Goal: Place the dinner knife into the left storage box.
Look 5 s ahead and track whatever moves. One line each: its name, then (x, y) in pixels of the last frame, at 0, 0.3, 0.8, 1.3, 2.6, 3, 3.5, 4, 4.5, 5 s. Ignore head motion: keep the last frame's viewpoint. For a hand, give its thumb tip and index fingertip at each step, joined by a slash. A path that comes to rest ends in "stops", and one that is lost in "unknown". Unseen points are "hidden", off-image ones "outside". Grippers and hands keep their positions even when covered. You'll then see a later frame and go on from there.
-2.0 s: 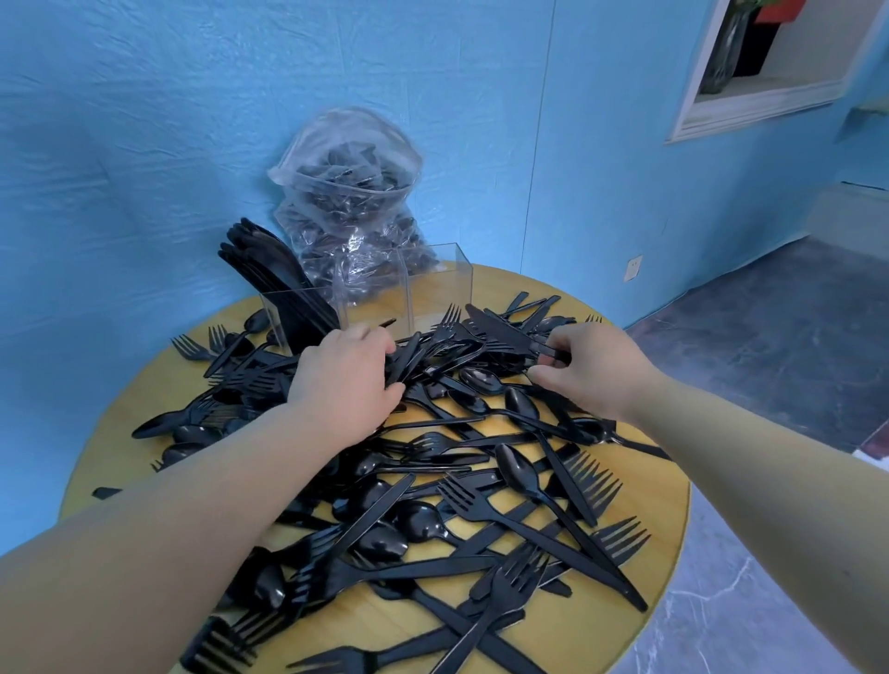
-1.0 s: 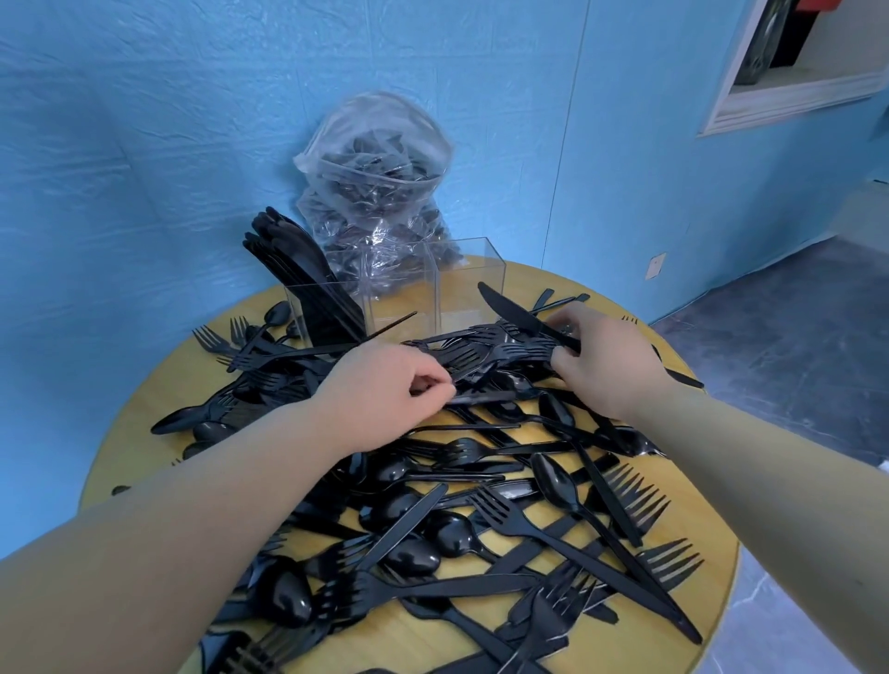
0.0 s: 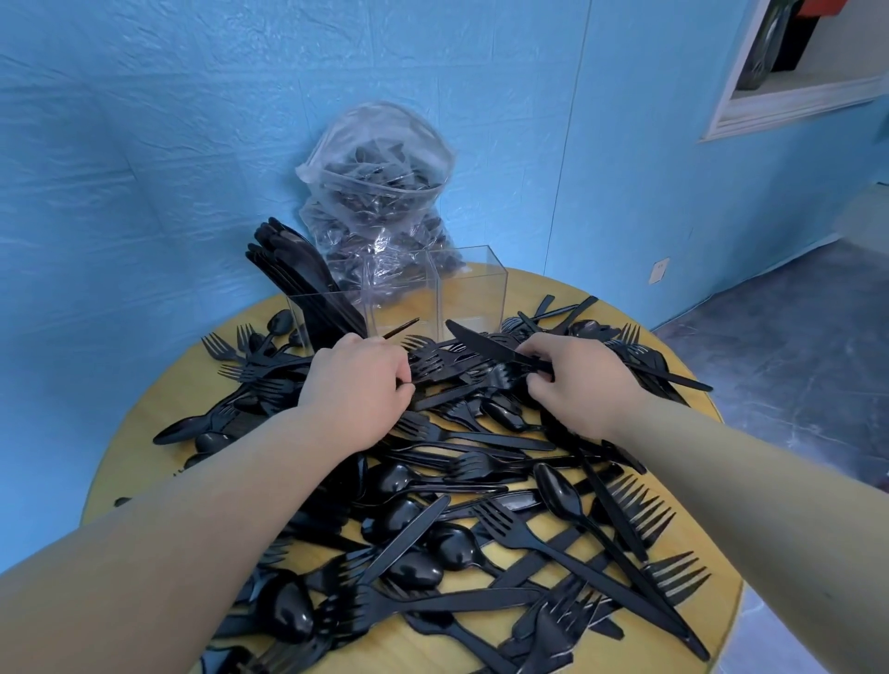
black plastic knife: (563, 367) (564, 367) (559, 316) (437, 341) (381, 307) (192, 167) (287, 237) (307, 283) hidden hidden
black plastic knife: hidden (384, 355) (397, 307) (428, 335) (375, 304) (192, 167) (287, 237) (307, 283) hidden hidden
left hand: (414, 373)/(408, 382) (407, 346)/(404, 355) (399, 297)/(418, 285) (428, 339)/(419, 336) (304, 264)/(308, 272) (120, 119)/(120, 99) (241, 180)/(243, 159) (286, 242)/(286, 221) (342, 370)/(368, 363) (360, 406)/(390, 412)
right hand: (533, 366)/(513, 344) (542, 367)/(519, 345) (550, 304)/(564, 346) (451, 339)/(440, 359) (407, 319)/(382, 301) (364, 277)/(355, 240) (375, 319)/(360, 285) (376, 321)/(359, 283) (469, 354)/(448, 357) (456, 362)/(455, 360)

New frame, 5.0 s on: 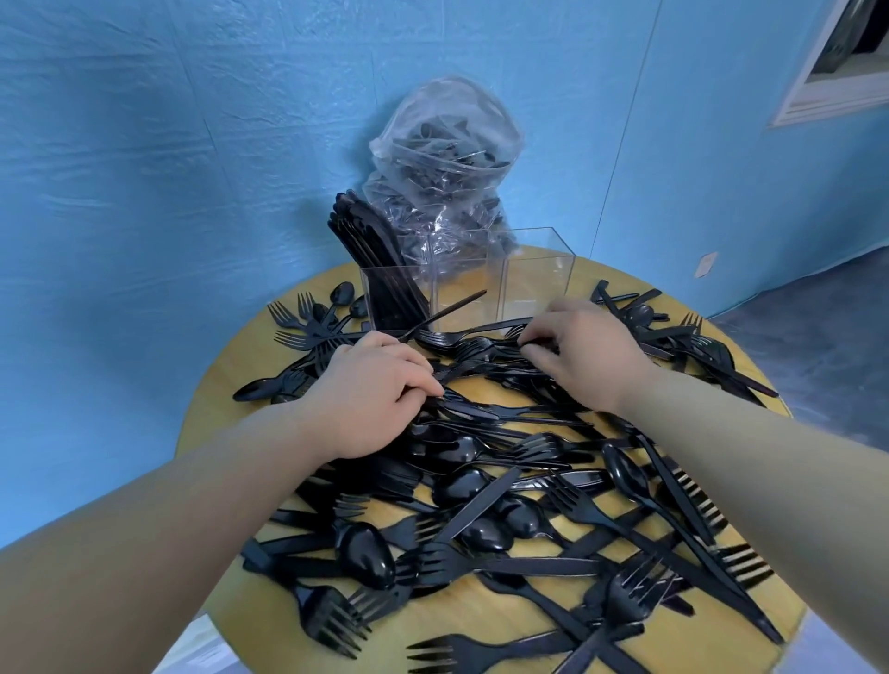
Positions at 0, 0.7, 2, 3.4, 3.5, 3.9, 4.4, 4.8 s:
left hand: (427, 378)/(454, 386) (408, 368)/(441, 390) (369, 373)/(392, 379) (328, 380)/(336, 383) (330, 378)/(339, 375) (339, 382)/(351, 367) (323, 380)/(363, 368) (324, 381)/(360, 341)
right hand: (521, 341)/(518, 339) (516, 369)/(504, 367) (483, 341)/(491, 347) (405, 348)/(439, 347) (412, 340)/(441, 339) (398, 379)/(435, 372) (394, 386)/(419, 384) (394, 368)/(424, 371)

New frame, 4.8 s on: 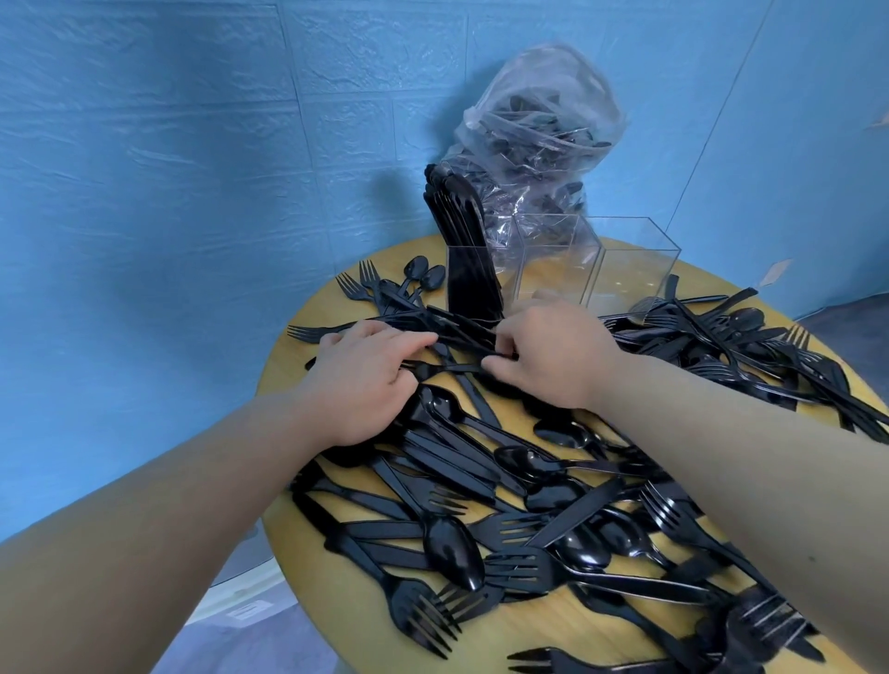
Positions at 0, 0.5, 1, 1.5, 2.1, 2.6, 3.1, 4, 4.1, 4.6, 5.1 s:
black plastic knife: hidden hidden (472, 388) (472, 388) (482, 388) (464, 307) (468, 366) (494, 358) (499, 353) (492, 357) (550, 377)
pile of black plastic cutlery: (556, 452) (556, 453) (555, 453) (550, 445) (550, 449) (552, 453) (563, 461) (567, 460) (567, 459) (565, 465) (602, 493)
left hand: (402, 361)/(437, 323) (390, 350)/(420, 335) (370, 339)/(393, 329) (374, 354)/(389, 335) (372, 365)/(395, 340) (356, 372)/(381, 332) (377, 439)/(363, 372) (325, 438)/(324, 360) (327, 440)/(326, 362) (343, 424)/(335, 362) (425, 566)/(425, 451)
right hand: (474, 355)/(504, 361) (514, 325)/(524, 323) (442, 336)/(433, 341) (424, 341)/(454, 348) (433, 347)/(464, 360) (442, 287)/(456, 302) (415, 425)/(460, 391) (458, 377)/(496, 392) (467, 366)/(501, 386) (440, 387)/(471, 370) (503, 415)/(523, 393)

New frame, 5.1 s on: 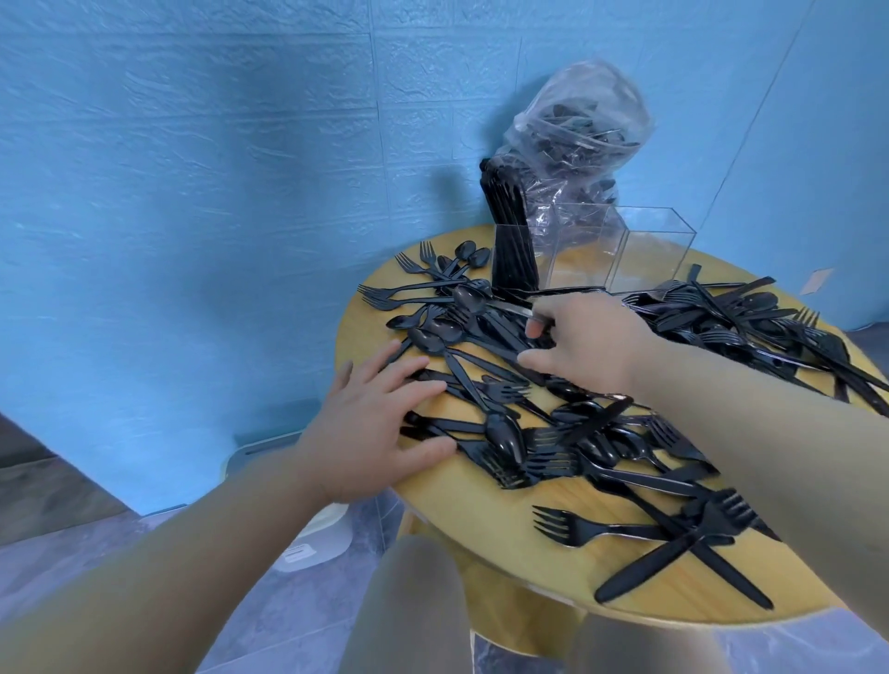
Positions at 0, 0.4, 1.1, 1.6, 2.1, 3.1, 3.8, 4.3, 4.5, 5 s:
black plastic knife: (549, 317) (658, 332) (747, 392) (700, 388) (662, 387) (660, 338) (849, 374) (855, 408) (810, 395) (735, 375)
black plastic knife: hidden hidden hidden hidden (621, 393) (637, 345) (848, 377) (855, 413) (810, 397) (735, 379)
pile of black plastic cutlery: (583, 396) (577, 382) (605, 376) (600, 364) (599, 367) (604, 378) (605, 367) (593, 348) (590, 348) (585, 358)
left hand: (451, 438)/(450, 377) (565, 441)/(564, 398) (644, 488)/(630, 412) (625, 399)/(633, 412) (600, 388)/(591, 397) (582, 330)/(601, 311) (734, 502)/(728, 389) (658, 448)/(669, 418) (655, 408)/(653, 363) (645, 395)/(621, 404)
right hand: (512, 348)/(528, 334) (629, 369)/(647, 356) (709, 431)/(753, 433) (688, 408)/(674, 410) (661, 396)/(679, 415) (629, 344)/(626, 333) (843, 378)/(856, 410) (852, 408)/(888, 444) (787, 399)/(818, 427) (701, 396)/(742, 412)

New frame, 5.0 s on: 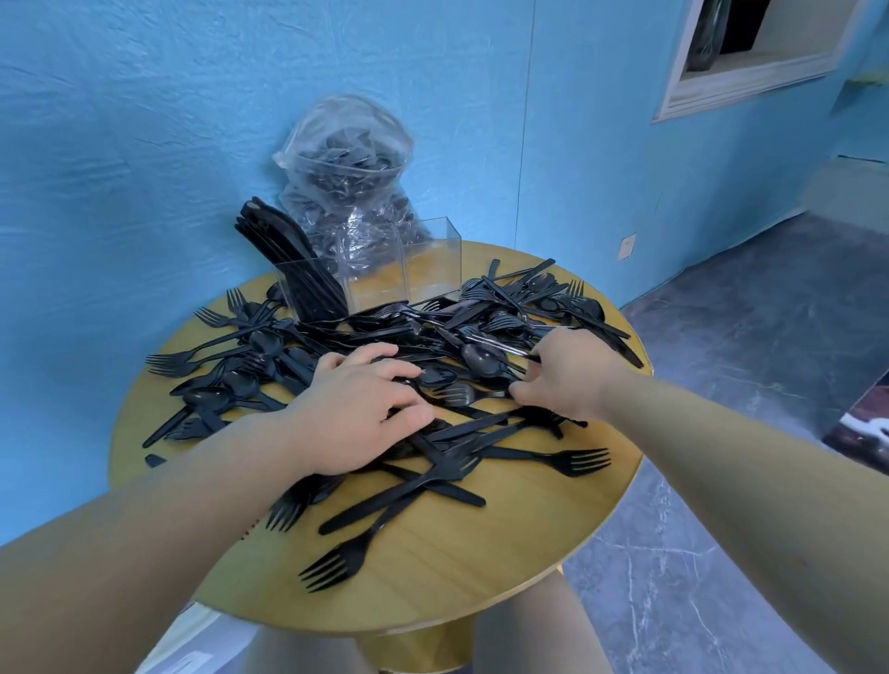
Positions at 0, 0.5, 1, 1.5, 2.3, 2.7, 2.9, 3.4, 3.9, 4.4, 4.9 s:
black plastic knife: (535, 357) (512, 356) (522, 343) (505, 346) (526, 311) (517, 315) (512, 326) (550, 279) (587, 298) (564, 309) (486, 286)
black plastic knife: (532, 361) (509, 359) (520, 346) (503, 348) (524, 314) (515, 316) (512, 327) (550, 280) (587, 301) (564, 311) (486, 288)
pile of black plastic cutlery: (396, 375) (387, 383) (388, 386) (388, 385) (379, 397) (384, 399) (383, 400) (384, 403) (400, 397) (399, 398) (390, 411)
left hand: (435, 403)/(440, 411) (369, 347)/(393, 313) (425, 367)/(441, 350) (410, 361)/(417, 342) (386, 343)/(414, 339) (365, 342)/(389, 365) (364, 338)/(389, 360) (413, 320)/(425, 351) (490, 326)/(490, 319) (442, 317)/(424, 352) (398, 281)/(399, 268)
right hand: (510, 384)/(542, 391) (466, 384)/(494, 390) (485, 372)/(512, 371) (496, 383)/(509, 374) (516, 322)/(513, 323) (511, 332)/(511, 332) (498, 345)/(488, 347) (543, 286)/(521, 291) (577, 303)/(579, 313) (547, 321)/(559, 329) (480, 275)/(478, 299)

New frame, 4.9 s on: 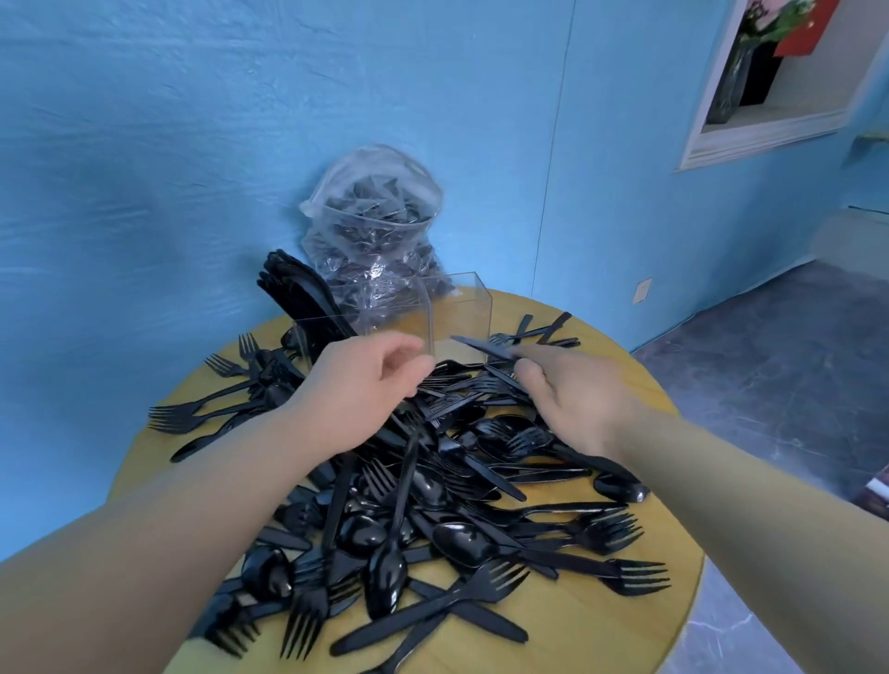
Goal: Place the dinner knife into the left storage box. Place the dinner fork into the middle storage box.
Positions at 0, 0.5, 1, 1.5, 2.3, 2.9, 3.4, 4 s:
black plastic knife: (525, 361) (402, 365) (242, 213) (311, 299) hidden hidden hidden hidden
black plastic knife: (525, 364) (402, 366) (242, 213) (311, 299) hidden hidden hidden hidden
black plastic fork: (208, 397) (208, 397) (208, 397) (208, 397) (199, 396) (208, 414) (210, 401) (271, 344)
black plastic fork: (213, 414) (213, 414) (213, 414) (213, 414) (205, 414) (206, 416) (205, 404) (265, 347)
left hand: (431, 355)/(430, 336) (310, 329)/(327, 326) (157, 166)/(189, 171) (285, 248)/(299, 251) (178, 420)/(177, 386) (172, 421)/(181, 419) (168, 415)/(173, 396) (224, 373)/(253, 349)
right hand: (520, 351)/(514, 372) (406, 360)/(367, 354) (363, 289)/(356, 261) (378, 325)/(361, 299) (255, 367)/(235, 363) (210, 397)/(191, 365) (204, 401)/(205, 398) (266, 347)/(269, 338)

